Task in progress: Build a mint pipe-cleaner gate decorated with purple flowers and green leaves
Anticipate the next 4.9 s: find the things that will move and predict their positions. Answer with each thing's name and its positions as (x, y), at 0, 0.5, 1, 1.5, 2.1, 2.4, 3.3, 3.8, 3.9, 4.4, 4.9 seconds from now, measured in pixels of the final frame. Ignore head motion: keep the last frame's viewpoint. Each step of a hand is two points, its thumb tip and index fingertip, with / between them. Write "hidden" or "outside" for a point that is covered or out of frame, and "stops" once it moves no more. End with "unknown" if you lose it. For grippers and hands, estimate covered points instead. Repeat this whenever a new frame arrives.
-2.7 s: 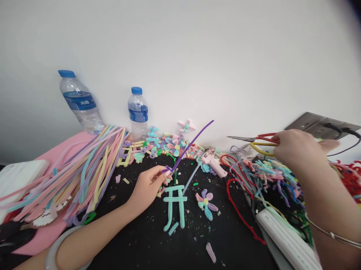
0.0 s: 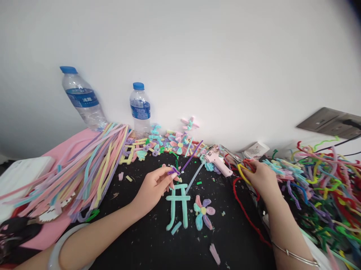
red and yellow scissors: (239, 163) (238, 170) stops
small purple pipe-cleaner flower: (173, 172) (179, 184) (178, 183) (159, 161) (166, 187) (168, 183) (169, 190) (175, 187) (173, 190) (173, 186) (173, 186)
mint pipe-cleaner gate: (178, 202) (178, 202) (178, 202) (178, 202) (178, 189) (182, 187) (182, 187) (188, 187) (187, 194) (183, 191) (183, 190)
pink hot glue gun: (217, 160) (217, 160) (217, 160) (215, 159) (227, 154) (237, 157) (220, 176) (224, 176) (226, 175) (219, 179) (213, 181)
left hand: (175, 174)/(178, 177) (182, 187)/(182, 194) (183, 185)/(183, 189) (167, 162)/(163, 168) (173, 192)/(174, 192) (175, 187)/(175, 184) (173, 192)/(169, 197) (181, 191)/(176, 196) (179, 196)/(172, 199) (178, 190)/(173, 194) (178, 189)/(174, 194)
right hand: (244, 167)/(246, 164) (187, 185)/(189, 195) (186, 183)/(187, 194) (216, 165)/(221, 159) (226, 160)/(228, 155) (235, 160)/(232, 166) (209, 180)/(211, 182) (213, 181)/(214, 183) (215, 180)/(214, 181) (207, 184)/(213, 189) (203, 187)/(204, 187)

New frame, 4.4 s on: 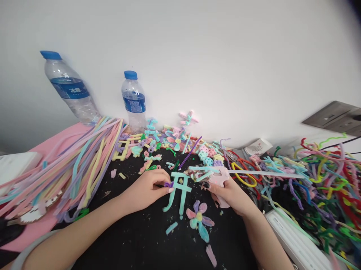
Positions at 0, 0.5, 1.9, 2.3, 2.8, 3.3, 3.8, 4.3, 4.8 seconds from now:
small purple pipe-cleaner flower: (169, 184) (169, 184) (166, 179) (154, 165) (168, 181) (172, 170) (181, 164) (178, 166) (177, 166)
mint pipe-cleaner gate: (179, 190) (178, 189) (176, 185) (168, 167) (177, 194) (175, 189) stops
pink hot glue gun: (218, 178) (211, 180) (218, 175) (210, 163) stops
left hand: (173, 189)/(168, 193) (173, 188)/(169, 193) (170, 181)/(166, 187) (163, 166)/(159, 170) (169, 182)/(171, 187) (173, 188)/(168, 185) (171, 181)/(172, 166) (172, 182)/(175, 172) (172, 184)/(175, 175)
right hand: (205, 183)/(211, 188) (200, 186)/(202, 185) (209, 177)/(211, 180) (213, 171)/(213, 160) (178, 180)/(178, 174) (180, 167)/(177, 172) (186, 162)/(185, 165) (183, 164)/(183, 167) (182, 164)/(181, 168)

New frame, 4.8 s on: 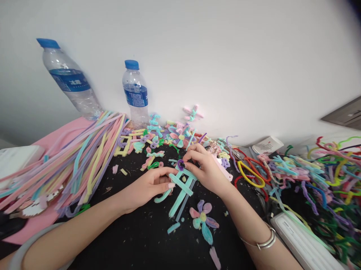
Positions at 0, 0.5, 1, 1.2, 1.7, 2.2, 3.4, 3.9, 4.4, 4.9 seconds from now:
small purple pipe-cleaner flower: (180, 164) (180, 165) (177, 166) (177, 166) (178, 168) (177, 169) (175, 170) (173, 169) (172, 167) (172, 166)
mint pipe-cleaner gate: (178, 187) (177, 187) (175, 187) (174, 187) (174, 187) (174, 190) (171, 192) (168, 189) (168, 187) (167, 186)
left hand: (175, 183)/(179, 173) (177, 181)/(179, 174) (176, 179)/(175, 175) (176, 178)/(175, 175) (176, 181)/(174, 176) (177, 179)/(177, 177) (177, 176)/(175, 182) (174, 175)/(173, 179) (172, 174)/(172, 177) (171, 172)/(170, 178)
right hand: (186, 162)/(185, 165) (185, 163)/(184, 167) (183, 164)/(183, 167) (183, 163)/(183, 167) (181, 165)/(186, 171) (181, 165)/(185, 175) (180, 167)/(184, 177) (181, 169)/(180, 173) stops

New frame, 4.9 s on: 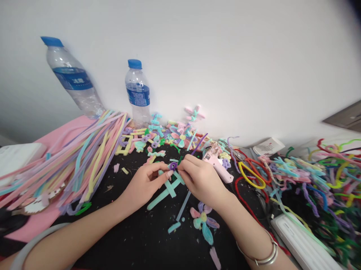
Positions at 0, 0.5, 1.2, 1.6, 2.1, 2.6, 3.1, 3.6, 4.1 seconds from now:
small purple pipe-cleaner flower: (174, 166) (175, 170) (174, 173) (176, 173) (171, 161) (175, 164) (166, 160) (155, 146) (159, 152)
mint pipe-cleaner gate: (169, 186) (169, 189) (170, 192) (170, 193) (171, 181) (176, 179) (172, 176) (158, 164) (158, 166)
left hand: (173, 172)/(172, 177) (174, 176)/(174, 180) (174, 180)/(174, 184) (176, 178)/(174, 185) (172, 166)/(173, 171) (168, 161)/(171, 160) (168, 164)/(168, 158) (158, 151)/(155, 144) (150, 153)/(156, 144)
right hand: (181, 169)/(181, 174) (181, 169)/(181, 176) (178, 172)/(180, 178) (181, 168)/(182, 174) (184, 167)/(184, 172) (188, 169)/(189, 174) (190, 164)/(181, 157) (198, 157)/(191, 156) (195, 161)/(188, 163)

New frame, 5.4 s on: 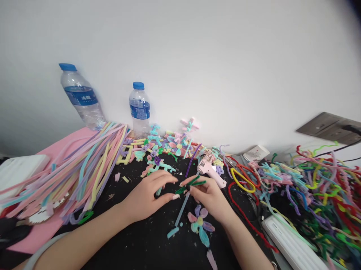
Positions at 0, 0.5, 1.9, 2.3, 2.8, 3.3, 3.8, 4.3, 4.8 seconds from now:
left hand: (175, 194)/(178, 185) (176, 193)/(173, 201) (171, 176)/(161, 184) (171, 176)/(168, 180) (178, 192)/(170, 197) (181, 200)/(170, 207) (182, 207)/(169, 215) (178, 200)/(171, 208) (177, 202)/(167, 213)
right hand: (187, 187)/(182, 186) (184, 191)/(181, 195) (193, 185)/(193, 191) (190, 187)/(189, 187) (184, 190)/(187, 193) (187, 186)/(191, 191) (180, 198)/(185, 195) (183, 191)/(187, 193) (183, 190)/(187, 194)

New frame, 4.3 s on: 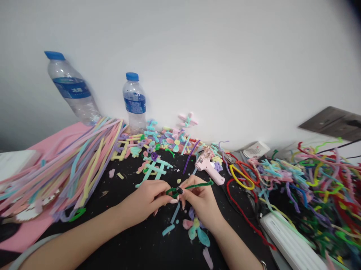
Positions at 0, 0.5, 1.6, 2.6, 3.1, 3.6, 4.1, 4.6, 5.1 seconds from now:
dark green pipe cleaner: (185, 188) (184, 189) (178, 199) (170, 188) (168, 184) (169, 180) (170, 181) (175, 187) (178, 186)
left hand: (174, 197)/(167, 205) (172, 199)/(163, 211) (181, 212)/(171, 215) (169, 179)/(166, 184) (172, 181)/(172, 190) (173, 184)/(172, 187) (173, 184)/(170, 186) (177, 195)/(177, 179) (177, 196)/(174, 184)
right hand: (179, 188)/(183, 191) (179, 187)/(183, 191) (175, 197)/(176, 201) (179, 189)/(179, 199) (175, 196)/(173, 204) (174, 198)/(166, 201) (177, 193)/(178, 200) (178, 188)/(181, 196) (183, 183)/(185, 186)

